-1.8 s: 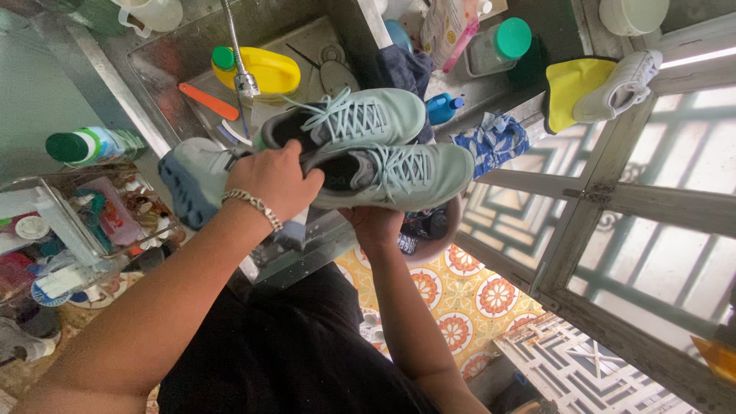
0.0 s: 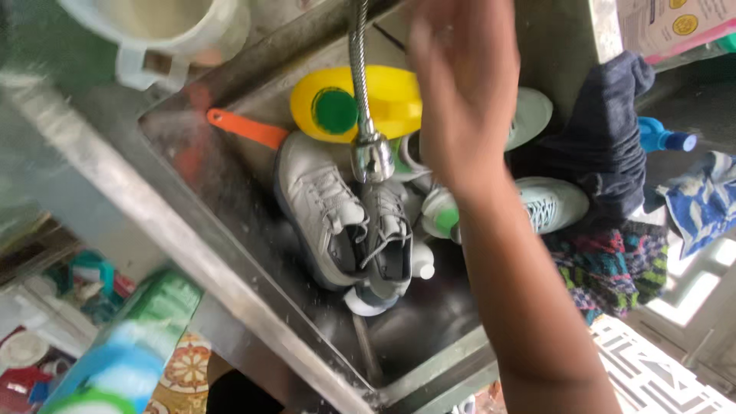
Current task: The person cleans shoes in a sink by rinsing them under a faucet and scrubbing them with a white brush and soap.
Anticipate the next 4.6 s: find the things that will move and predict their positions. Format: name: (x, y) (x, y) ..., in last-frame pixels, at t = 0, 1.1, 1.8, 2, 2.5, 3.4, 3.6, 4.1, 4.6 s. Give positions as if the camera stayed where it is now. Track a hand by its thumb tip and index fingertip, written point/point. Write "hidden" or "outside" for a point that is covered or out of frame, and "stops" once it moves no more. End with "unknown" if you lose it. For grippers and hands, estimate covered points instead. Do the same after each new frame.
grey sneaker with dark sole: (388, 239) (388, 239) (347, 269) (342, 273) (342, 323) (337, 353) (336, 355) outside (313, 406)
left hand: (346, 342)/(345, 324) (325, 315)/(330, 305) (255, 352)/(256, 339) (263, 394)/(261, 382) (322, 386)/(316, 373) (352, 305)/(316, 276) (336, 310)/(308, 286) outside/(236, 384) (282, 358)/(272, 321)

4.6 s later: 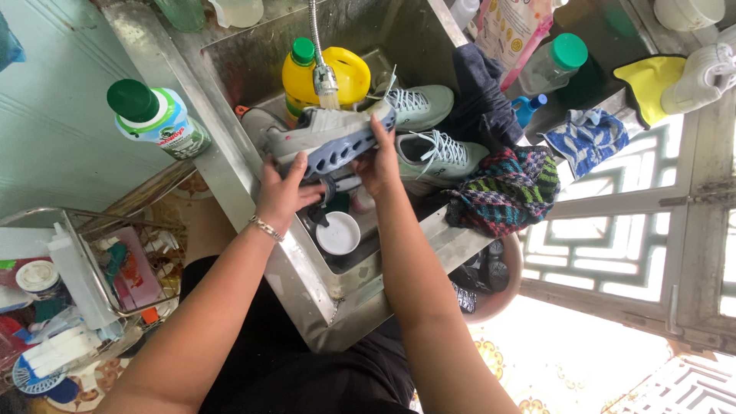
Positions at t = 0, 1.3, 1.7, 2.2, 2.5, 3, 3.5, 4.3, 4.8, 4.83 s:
grey sneaker with dark sole: (331, 138) (366, 113) (378, 108) (388, 112) (394, 111) (392, 109) (407, 113) (347, 118) (362, 115) (363, 114)
yellow jug with green cap: (323, 77) (323, 77) (323, 77) (323, 77) (323, 77) (323, 77) (323, 77) (320, 77) (328, 54) (327, 53)
flexible chrome faucet spout: (324, 78) (324, 78) (324, 78) (324, 78) (324, 78) (324, 78) (335, 78) (333, 65) stops
left hand: (301, 158)/(290, 155) (324, 117)/(305, 129) (326, 120)/(322, 128) (340, 130)/(332, 146) (335, 132)/(331, 144) (325, 126)/(324, 132) (341, 71)/(345, 82) (300, 75)/(285, 30) (327, 54)/(301, 29) (326, 55)/(300, 30)
right hand: (374, 117)/(373, 116) (381, 91)/(423, 80) (388, 90)/(433, 80) (394, 93)/(441, 79) (395, 93)/(443, 78) (409, 86)/(450, 77) (435, 85)/(469, 84) (355, 72)/(399, 62) (364, 75)/(408, 64) (364, 76)/(408, 65)

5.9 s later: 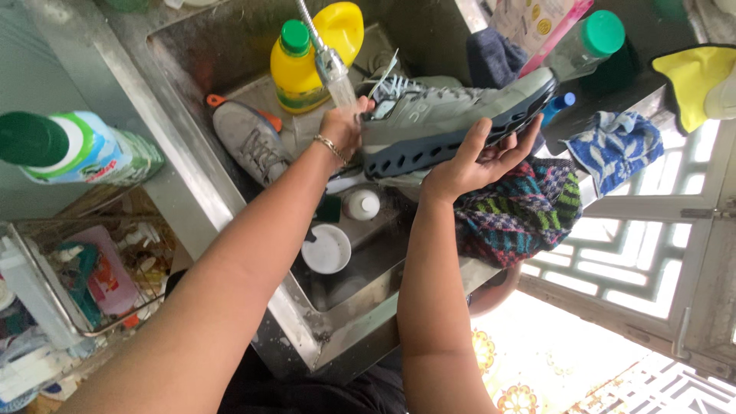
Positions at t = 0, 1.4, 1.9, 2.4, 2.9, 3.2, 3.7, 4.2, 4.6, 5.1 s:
grey sneaker with dark sole: (451, 127) (500, 136) (453, 127) (400, 131) (92, 353) outside (93, 390) (87, 378) (82, 372) (72, 385)
left hand: (362, 100)/(368, 104) (340, 107)/(325, 102) unknown
right hand: (486, 126)/(540, 121) (549, 178)/(576, 178) (526, 155)/(537, 124) (392, 163)/(464, 98) (320, 167)/(328, 161) (318, 189)/(318, 181) (322, 170)/(323, 162) (318, 162)/(318, 151) (282, 180)/(283, 152) (296, 161)/(283, 138)

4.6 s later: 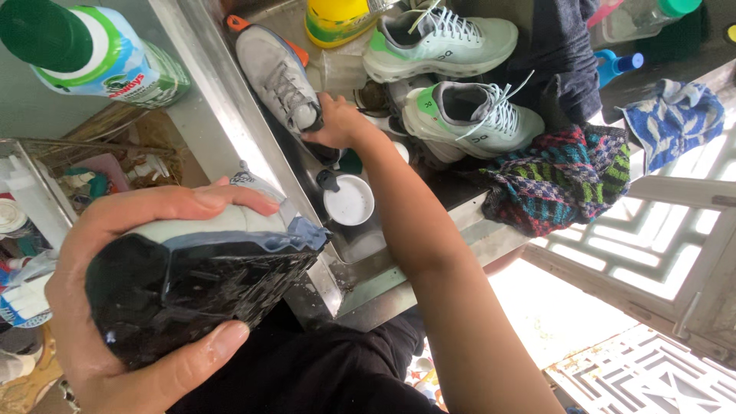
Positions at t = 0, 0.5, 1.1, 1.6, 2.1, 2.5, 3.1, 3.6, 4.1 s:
grey sneaker with dark sole: (201, 276) (195, 287) (204, 293) (202, 314) (243, 342) (261, 358) (318, 388) (408, 402) (419, 400)
grey sneaker with dark sole: (283, 92) (287, 70) (286, 99) stops
white scrub brush: hidden hidden hidden (343, 95) (357, 208) (358, 196) (449, 246) (447, 323) (465, 303)
left hand: (247, 322)/(207, 205) (239, 333)/(208, 211) (234, 353)/(220, 218) (236, 361)/(222, 238) (267, 375)/(249, 268) (281, 383)/(259, 294) (333, 400)/(338, 339) outside/(450, 376) (431, 411)/(447, 373)
right hand: (319, 126)/(321, 96) (333, 108)/(322, 82) (322, 120)/(316, 97) (354, 118)/(364, 102) (374, 225)/(376, 222) (368, 215)/(370, 210) (449, 335)/(451, 281) outside/(518, 396) (469, 400)/(499, 388)

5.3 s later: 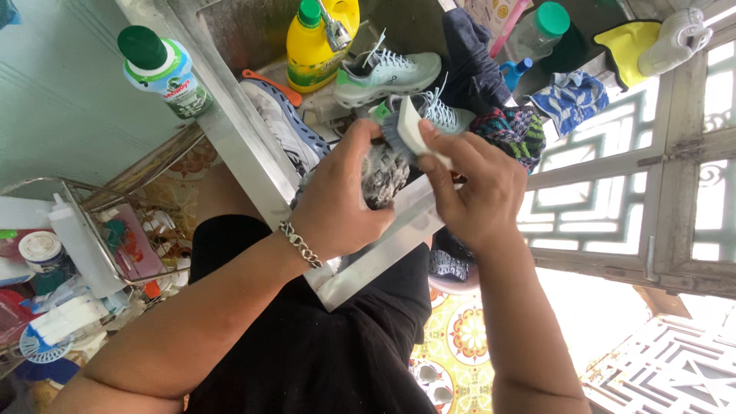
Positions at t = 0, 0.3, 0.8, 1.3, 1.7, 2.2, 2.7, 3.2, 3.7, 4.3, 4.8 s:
grey sneaker with dark sole: (377, 175) (372, 168) (370, 162) (361, 158) (364, 158) (363, 161) (372, 155) (369, 145) (374, 143) (371, 134) (377, 135)
white scrub brush: (412, 133) (411, 137) (408, 133) (390, 157) (405, 140) (408, 140) (414, 141) (392, 167) (371, 182) (380, 169) (405, 154)
left hand: (393, 202)/(385, 135) (387, 194)/(378, 128) (385, 189)/(377, 122) (383, 186)/(373, 120) (380, 186)/(373, 120) (362, 155)/(375, 113) (359, 86)/(382, 102) (382, 98)/(379, 85) (383, 100)/(379, 86) (386, 108)/(377, 71) (390, 113)/(383, 76)
right hand: (414, 164)/(416, 134) (411, 167)/(415, 138) (403, 161)/(406, 134) (397, 184)/(397, 155) (402, 170)/(408, 142) (402, 170)/(409, 147) (405, 167)/(413, 146) (393, 181)/(403, 163) (385, 191)/(399, 173) (383, 186)/(393, 171) (396, 175)/(406, 157)

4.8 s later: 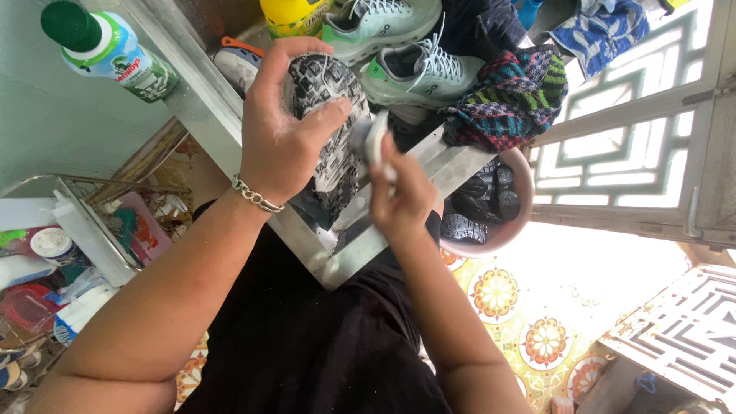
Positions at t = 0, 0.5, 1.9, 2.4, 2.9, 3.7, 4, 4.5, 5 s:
grey sneaker with dark sole: (329, 132) (323, 123) (291, 131) (218, 207) (237, 248) (265, 247) (270, 246) (281, 241) (285, 237)
white scrub brush: (376, 143) (362, 137) (349, 135) (363, 123) (318, 153) (335, 186) (346, 185) (357, 189) (327, 240)
left hand: (341, 104)/(326, 58) (335, 95)/(315, 52) (285, 102)/(262, 64) (131, 212)/(128, 185) (180, 279)/(166, 247) (242, 275)/(235, 233) (247, 275)/(239, 234) (255, 274)/(245, 232) (257, 274)/(243, 230)
right hand: (369, 167)/(377, 147) (361, 167)/(368, 147) (348, 169)/(356, 149) (373, 152)/(373, 130) (337, 162)/(341, 154) (348, 212)/(348, 195) (359, 206)/(357, 197) (373, 216)/(364, 204) (356, 247)/(349, 230)

